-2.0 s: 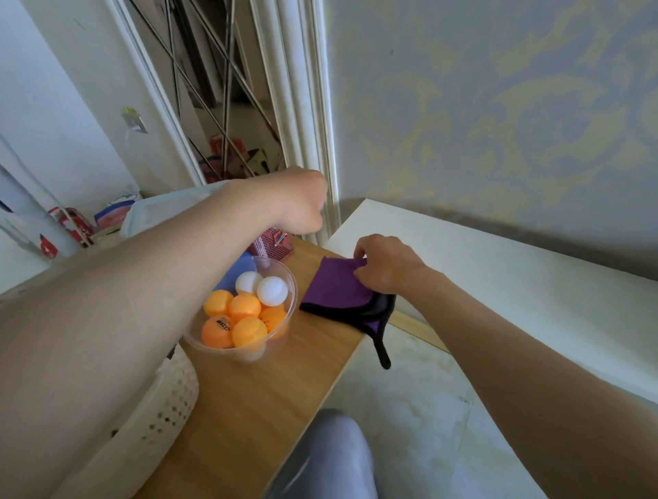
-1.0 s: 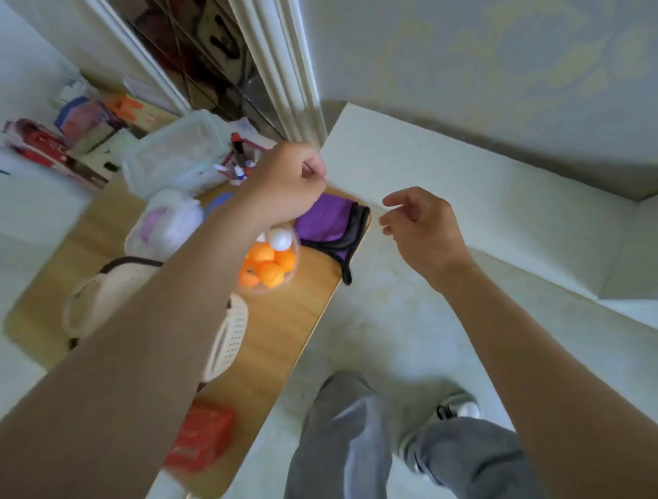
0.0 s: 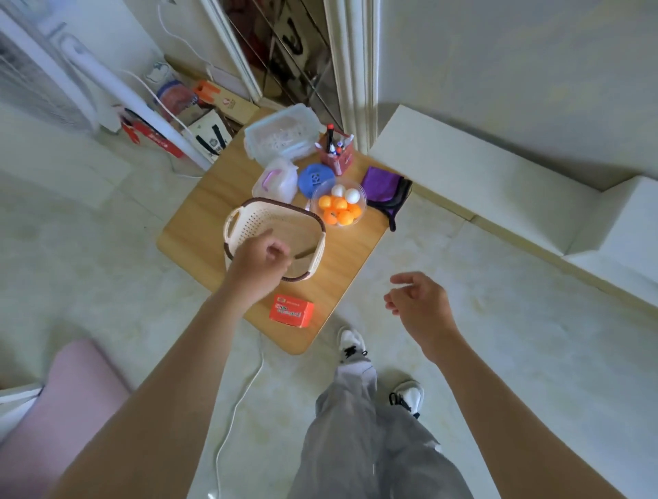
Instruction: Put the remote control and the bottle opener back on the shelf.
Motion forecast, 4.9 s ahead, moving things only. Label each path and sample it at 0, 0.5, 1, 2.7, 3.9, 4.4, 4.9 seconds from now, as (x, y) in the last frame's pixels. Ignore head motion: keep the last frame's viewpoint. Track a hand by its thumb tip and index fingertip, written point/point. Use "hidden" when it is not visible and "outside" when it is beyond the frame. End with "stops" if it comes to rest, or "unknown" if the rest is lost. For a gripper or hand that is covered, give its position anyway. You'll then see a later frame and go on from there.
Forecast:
small white remote control: hidden (220, 255) (220, 255) (192, 222) outside outside outside
orange corkscrew bottle opener: hidden (231, 212) (231, 212) (222, 220) outside outside outside
left hand: (288, 257)/(292, 256) (234, 270)/(240, 270) (211, 281)/(209, 281) (203, 228)/(190, 219) outside outside outside
right hand: (398, 296)/(389, 284) (324, 285)/(319, 274) (267, 291)/(255, 286) (212, 199)/(219, 190) outside outside outside

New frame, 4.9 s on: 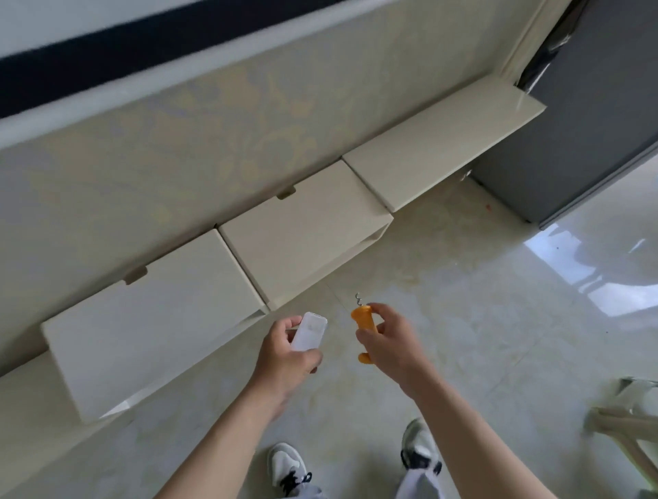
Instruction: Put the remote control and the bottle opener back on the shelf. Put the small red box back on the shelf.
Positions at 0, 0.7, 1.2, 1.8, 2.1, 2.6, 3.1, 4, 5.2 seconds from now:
small white remote control: (308, 333) (305, 251) (296, 237) stops
orange corkscrew bottle opener: (365, 327) (337, 232) (328, 222) (330, 229) (331, 239) stops
left hand: (320, 355)/(307, 320) (312, 259)/(302, 260) (306, 248)/(295, 252) (302, 249)/(289, 250) (320, 280)/(314, 269) (269, 334)/(266, 312) outside/(50, 489) unknown
right hand: (363, 329)/(355, 310) (344, 237)/(339, 228) (331, 225)/(329, 220) (333, 228)/(340, 237) (352, 253)/(349, 239) (360, 305)/(352, 286) (322, 408)/(309, 367) outside outside

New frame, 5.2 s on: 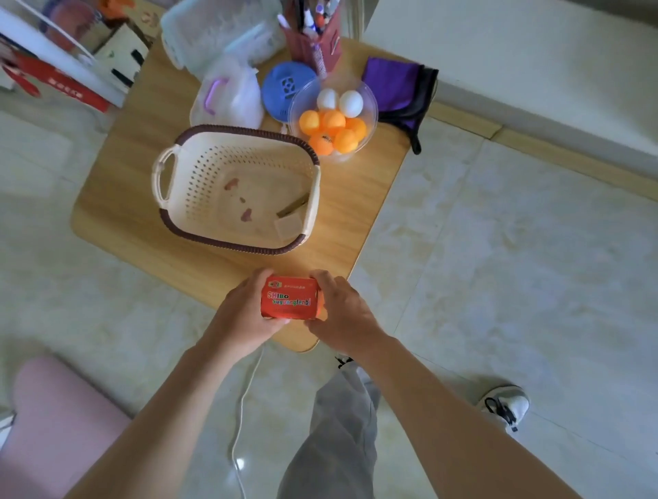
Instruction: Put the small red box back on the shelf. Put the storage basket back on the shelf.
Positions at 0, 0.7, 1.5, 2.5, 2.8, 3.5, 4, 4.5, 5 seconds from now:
small red box: (290, 297) outside outside outside outside outside hidden hidden hidden
left hand: (292, 319)/(278, 277) outside outside outside outside outside outside unknown
right hand: (306, 318)/(310, 275) outside outside outside outside outside outside unknown

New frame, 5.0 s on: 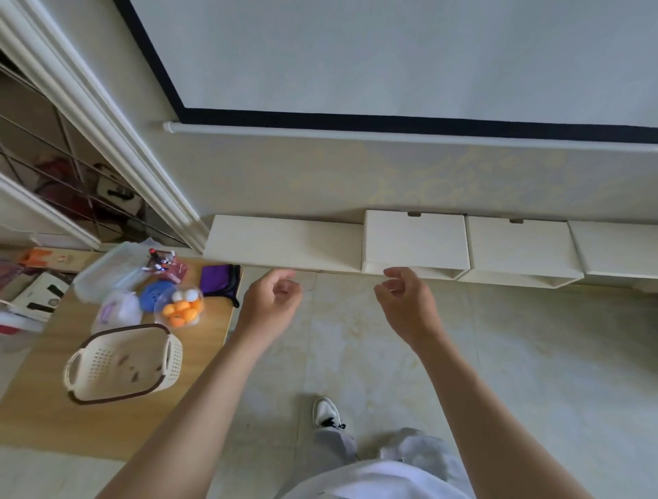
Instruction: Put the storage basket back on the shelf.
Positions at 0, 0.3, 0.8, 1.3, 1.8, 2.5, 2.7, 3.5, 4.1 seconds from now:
beige storage basket with brown rim: (123, 363) (123, 363) (123, 363) (123, 363) (123, 363) (193, 351) (259, 344) (537, 408) (560, 278)
left hand: (299, 286)/(297, 276) (278, 317)/(275, 306) (180, 373)/(180, 362) (45, 382)/(37, 376) (72, 377)/(71, 380) (143, 336)/(133, 354) (212, 315)/(201, 336) (482, 348)/(469, 367) (513, 243)/(503, 260)
right hand: (380, 286)/(384, 273) (374, 304)/(376, 288) (295, 354)/(299, 339) (152, 364)/(161, 355) (157, 351)/(165, 350) (245, 342)/(242, 346) (321, 349)/(317, 357) (651, 456)/(645, 466) (649, 293)/(636, 296)

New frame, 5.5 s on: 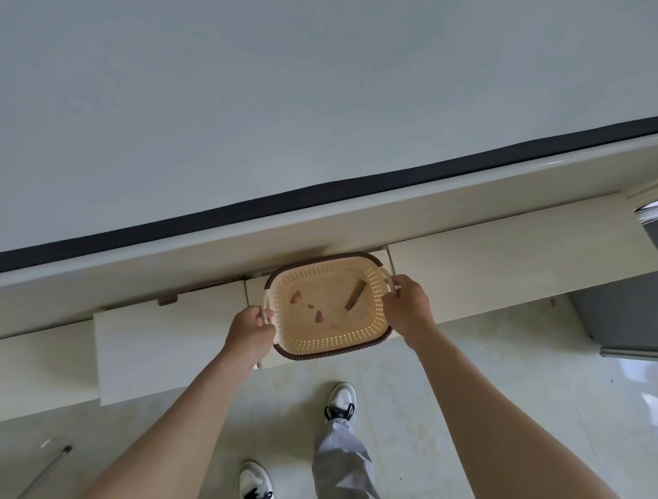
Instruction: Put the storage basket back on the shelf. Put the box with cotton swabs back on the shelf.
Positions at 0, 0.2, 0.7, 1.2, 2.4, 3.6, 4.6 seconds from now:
left hand: (265, 330)/(273, 315) (269, 324)/(271, 316) (203, 338)/(204, 317) outside outside outside outside
right hand: (395, 299)/(382, 284) (393, 295)/(380, 285) (359, 286)/(353, 271) (60, 487)/(60, 456) outside outside outside

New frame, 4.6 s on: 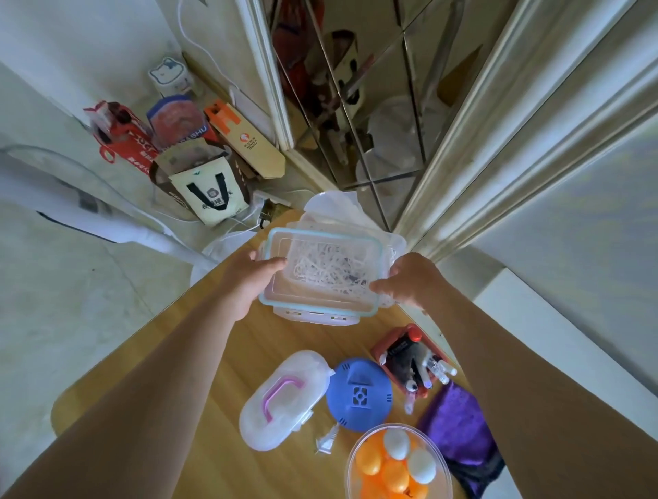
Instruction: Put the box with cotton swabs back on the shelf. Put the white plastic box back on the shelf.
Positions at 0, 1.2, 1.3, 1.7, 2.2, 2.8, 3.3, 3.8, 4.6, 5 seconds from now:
clear lidded box of cotton swabs: (325, 272) (338, 273) (370, 292) hidden hidden hidden hidden hidden hidden hidden
left hand: (290, 256)/(268, 254) (296, 241)/(291, 235) (320, 262)/(316, 242) unknown
right hand: (372, 284)/(391, 286) (416, 292)/(409, 274) (465, 321)/(457, 295) unknown

